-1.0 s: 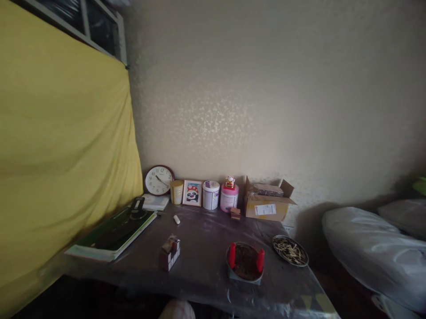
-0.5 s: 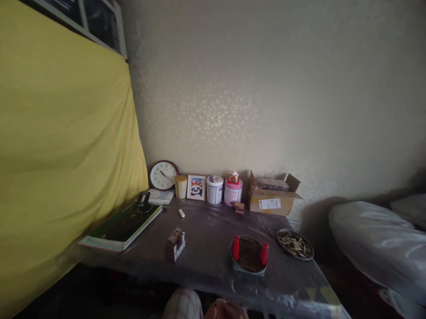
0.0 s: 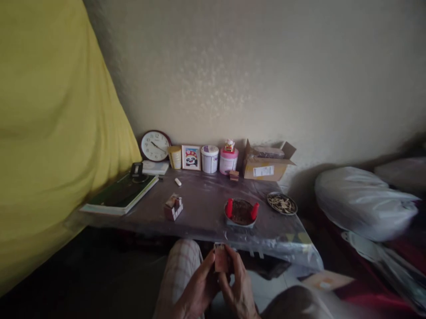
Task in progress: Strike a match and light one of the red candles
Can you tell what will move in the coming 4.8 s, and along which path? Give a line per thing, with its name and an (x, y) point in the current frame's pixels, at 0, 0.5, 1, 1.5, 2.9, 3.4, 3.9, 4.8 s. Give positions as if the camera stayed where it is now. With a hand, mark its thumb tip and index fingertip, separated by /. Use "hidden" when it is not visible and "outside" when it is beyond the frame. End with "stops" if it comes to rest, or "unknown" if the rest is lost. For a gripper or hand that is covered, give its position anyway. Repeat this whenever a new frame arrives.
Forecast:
small brown matchbox: (221, 259) (214, 261) (216, 272) (217, 280) (217, 284) (216, 280) (219, 298) (224, 260)
left hand: (216, 255)/(227, 254) (209, 253)/(218, 252) (212, 257)/(222, 261) (213, 263)/(222, 271) (215, 270)/(223, 274) (212, 268)/(219, 259) (215, 288)/(219, 276) (220, 251)/(224, 246)
right hand: (224, 271)/(224, 249) (224, 264)/(222, 250) (224, 256)/(218, 257) (223, 264)/(225, 271) (227, 271)/(227, 277) (239, 265)/(234, 268) (242, 273)/(239, 272) (235, 276)/(237, 249)

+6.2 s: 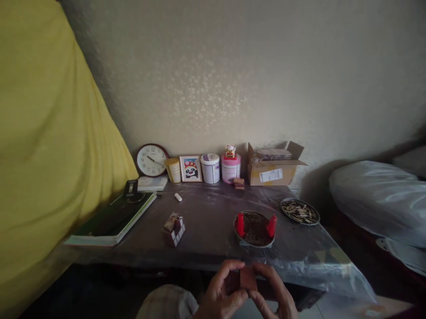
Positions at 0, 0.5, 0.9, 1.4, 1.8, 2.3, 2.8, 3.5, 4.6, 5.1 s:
small brown matchbox: (248, 279) (247, 281) (248, 281) (245, 278) (241, 270) (245, 271) (246, 270) (247, 271) (246, 277) (244, 277)
wooden matchstick: hidden hidden hidden hidden (259, 266) (254, 269) (254, 271) (254, 270) (268, 263) (265, 275)
left hand: (245, 293)/(244, 268) (247, 293)/(246, 272) (250, 293)/(248, 274) (247, 286)/(245, 271) (238, 272)/(241, 262) (240, 274)/(242, 262) stops
right hand: (252, 292)/(253, 268) (253, 294)/(253, 268) (253, 291)/(253, 267) (258, 289)/(256, 267) (273, 272)/(268, 268) (263, 276)/(260, 271) (263, 281)/(258, 277) (264, 281)/(260, 277) (277, 271)/(270, 269) (277, 281)/(274, 281)

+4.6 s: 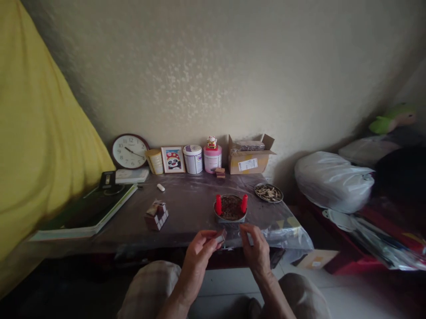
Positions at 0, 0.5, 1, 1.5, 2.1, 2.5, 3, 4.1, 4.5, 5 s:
small brown matchbox: (220, 238) (219, 238) (219, 241) (212, 233) (197, 213) (197, 218) (193, 217) stops
wooden matchstick: (238, 228) (234, 234) (227, 241) (255, 215) (261, 211) (257, 206) (253, 199) (250, 196) stops
left hand: (216, 237)/(218, 235) (216, 237)/(218, 234) (216, 238)/(218, 235) (208, 233)/(210, 232) (196, 214)/(196, 212) (195, 218)/(195, 216) (191, 217)/(192, 215) stops
right hand: (245, 233)/(240, 231) (243, 237)/(240, 237) (238, 245)/(232, 243) (262, 220)/(260, 223) (268, 215)/(266, 217) (264, 209)/(261, 211) (259, 201)/(257, 203) (256, 197)/(256, 199) stops

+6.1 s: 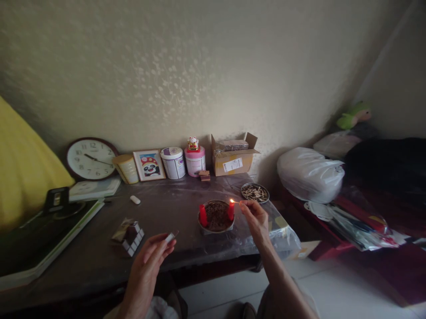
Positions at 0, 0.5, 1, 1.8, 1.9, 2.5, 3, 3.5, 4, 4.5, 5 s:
small brown matchbox: (170, 237) (171, 237) (168, 238) (169, 238) (169, 238) (173, 238) (189, 246) (198, 266) (199, 277) stops
wooden matchstick: (236, 203) (231, 204) (210, 206) (205, 206) (206, 207) (255, 201) (260, 197) hidden hidden hidden hidden
left hand: (166, 240)/(168, 235) (165, 240)/(168, 236) (165, 238)/(168, 235) (164, 239)/(168, 236) (164, 240)/(168, 236) (168, 240)/(171, 236) (184, 248)/(184, 242) (196, 270)/(197, 256) (197, 283)/(201, 265) (200, 284)/(204, 266) (201, 284)/(204, 266)
right hand: (241, 204)/(241, 206) (236, 206)/(236, 208) (213, 209)/(215, 209) (209, 207)/(210, 210) (210, 208)/(211, 211) (255, 204)/(256, 205) (262, 202)/(261, 202) (201, 278)/(201, 264) (200, 288)/(201, 277) (203, 287)/(203, 278) (203, 287)/(203, 278)

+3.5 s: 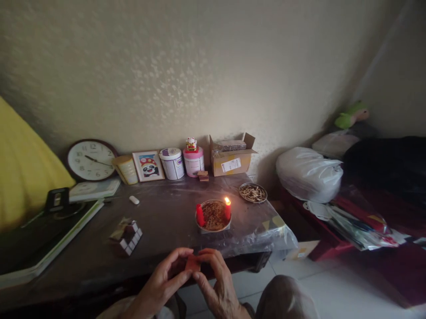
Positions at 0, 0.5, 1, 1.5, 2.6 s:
small brown matchbox: (193, 264) (195, 275) stops
left hand: (191, 268)/(193, 254) (192, 281)/(197, 264) (196, 282)/(200, 265) stops
right hand: (196, 276)/(196, 262) (195, 286)/(197, 275) stops

